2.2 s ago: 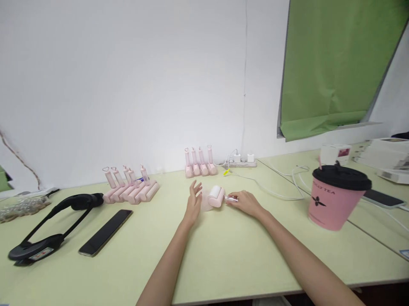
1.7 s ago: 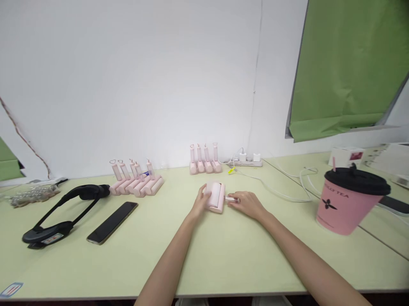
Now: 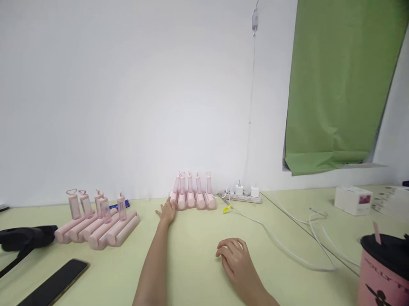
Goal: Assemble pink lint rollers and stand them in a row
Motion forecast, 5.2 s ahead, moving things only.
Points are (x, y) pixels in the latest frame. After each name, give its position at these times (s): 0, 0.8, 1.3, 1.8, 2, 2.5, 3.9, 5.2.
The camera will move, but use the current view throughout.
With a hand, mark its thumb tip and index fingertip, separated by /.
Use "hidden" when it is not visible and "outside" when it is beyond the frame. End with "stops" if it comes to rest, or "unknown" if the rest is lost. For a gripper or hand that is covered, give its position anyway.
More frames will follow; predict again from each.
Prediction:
white lint roll: (127, 229) (124, 230) (164, 229) (207, 255) (207, 241) (198, 266) (113, 231) (169, 242)
translucent roller cover: hidden hidden hidden (204, 254) (185, 232) (124, 232) hidden (131, 255)
translucent pink roller handle: (122, 208) (122, 208) (187, 228) (230, 259) (228, 252) (222, 275) (253, 230) (206, 252)
pink handle cap with loop: hidden hidden (203, 225) (264, 265) (269, 274) (261, 281) hidden (234, 262)
pink roller frame: hidden hidden hidden (216, 257) (216, 246) (208, 273) (136, 227) hidden
left hand: (176, 202)/(171, 199) (123, 233)/(107, 233) (163, 239)/(165, 234) (202, 244)/(203, 237) (181, 229)/(177, 219) (155, 233)/(143, 219) (143, 217)/(110, 211) (208, 254)/(205, 269)
right hand: (229, 256)/(220, 259) (227, 257)/(220, 264) (225, 261)/(217, 247) (225, 259)/(219, 245) (225, 256)/(222, 243) (217, 275)/(214, 263) (249, 229)/(255, 239) (220, 255)/(233, 271)

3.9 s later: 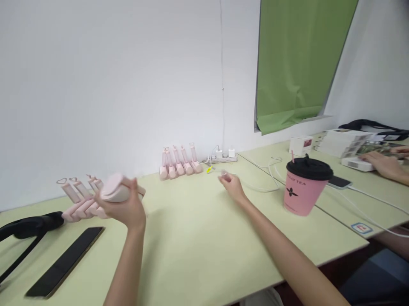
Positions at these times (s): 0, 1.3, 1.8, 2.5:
white lint roll: (116, 191) (163, 194) (164, 194) (168, 192)
translucent pink roller handle: (224, 174) (193, 194) (212, 174) (218, 172)
pink handle cap with loop: hidden (211, 194) (219, 179) (226, 163)
left hand: (137, 178)/(108, 179) (194, 195)/(193, 204) (180, 196)/(177, 183) (169, 201)/(170, 189)
right hand: (222, 174)/(226, 180) (202, 194)/(212, 200) (221, 179)/(223, 168) (206, 207)/(201, 203)

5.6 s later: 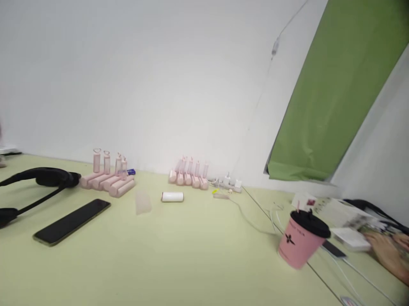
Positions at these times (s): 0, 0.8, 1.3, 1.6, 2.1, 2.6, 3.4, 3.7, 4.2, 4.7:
white lint roll: (173, 197) (173, 197) (174, 196) (187, 201) (191, 218) (192, 217) (193, 213) (188, 209) (190, 216) (188, 213)
pink roller frame: hidden hidden hidden hidden hidden hidden hidden (186, 196) (159, 177) (159, 177)

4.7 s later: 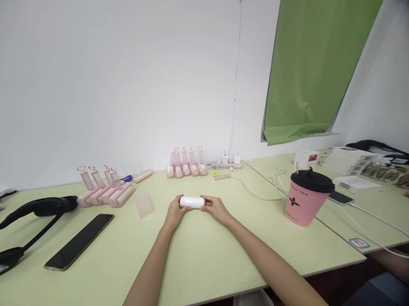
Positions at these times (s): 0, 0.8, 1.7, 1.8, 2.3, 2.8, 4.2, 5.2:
white lint roll: (192, 202) (197, 205) (202, 202) (202, 202) (202, 202) (208, 195) (212, 200) (223, 188)
round pink end cap: hidden (231, 193) (230, 193) (230, 193) (230, 193) (226, 190) (211, 192) (233, 187)
round pink end cap: hidden hidden hidden hidden hidden (165, 203) (165, 203) (182, 189)
left hand: (190, 206)/(183, 194) (193, 210)/(188, 197) (174, 200)/(171, 195) (171, 200)/(171, 198) (174, 201)/(173, 197) (213, 197)/(209, 189) (214, 200)/(209, 189) (186, 188)/(183, 183)
right hand: (201, 209)/(200, 196) (202, 211)/(198, 197) (225, 193)/(217, 190) (229, 193)/(222, 190) (230, 195)/(228, 192) (224, 189)/(226, 184) (212, 194)/(209, 190) (230, 183)/(232, 185)

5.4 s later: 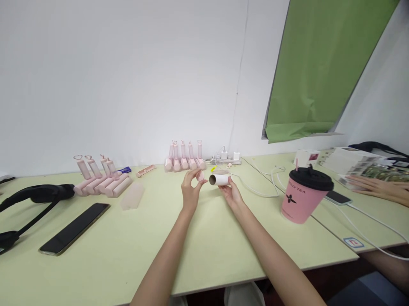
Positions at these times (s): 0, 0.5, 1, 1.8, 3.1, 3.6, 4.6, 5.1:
white lint roll: (220, 179) (215, 181) (212, 183) (186, 186) stops
translucent pink roller handle: (221, 171) (221, 171) (221, 171) (218, 172) (203, 185) (207, 190) (217, 199) (219, 202)
pink handle cap with loop: (230, 165) (230, 165) (230, 165) (230, 165) hidden (218, 162) (221, 195) (222, 197)
left hand: (205, 179)/(199, 169) (217, 189)/(203, 174) (213, 189)/(208, 174) (179, 184)/(170, 183) (205, 186)/(202, 192) (208, 192)/(206, 193) (214, 203)/(213, 202) (217, 204)/(217, 204)
right hand: (228, 176)/(228, 177) (222, 179)/(218, 179) (218, 182)/(216, 182) (220, 175)/(217, 170) (230, 166)/(226, 165) (218, 161)/(218, 161) (220, 187)/(227, 197) (222, 185)/(226, 196)

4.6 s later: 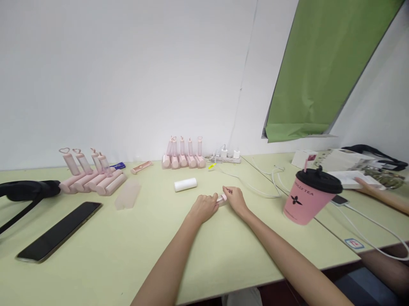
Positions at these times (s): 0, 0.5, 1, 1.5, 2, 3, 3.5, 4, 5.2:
white lint roll: (185, 184) (185, 184) (185, 184) (186, 183) (218, 189) (214, 194) (214, 195) (214, 196) (213, 193)
translucent roller cover: (128, 195) (128, 195) (128, 195) (128, 195) (128, 195) (150, 182) (162, 187) (151, 188) (148, 187)
translucent pink roller handle: (219, 199) (221, 202) (214, 194) (219, 182) (236, 178) stops
pink handle cap with loop: (224, 196) (226, 197) (221, 193) (230, 184) (245, 184) stops
left hand: (216, 203)/(215, 202) (220, 205)/(219, 204) (212, 199)/(210, 193) (190, 189)/(186, 175) (219, 197)/(216, 182) (152, 185)/(141, 185) (154, 185)/(153, 191) (139, 189)/(136, 190) unknown
right hand: (223, 187)/(230, 197) (225, 185)/(229, 196) (222, 185)/(218, 183) (229, 184)/(227, 181) (217, 188)/(219, 177) (217, 202)/(216, 190) (217, 202)/(215, 191) (217, 202)/(215, 191) (214, 193)/(212, 187)

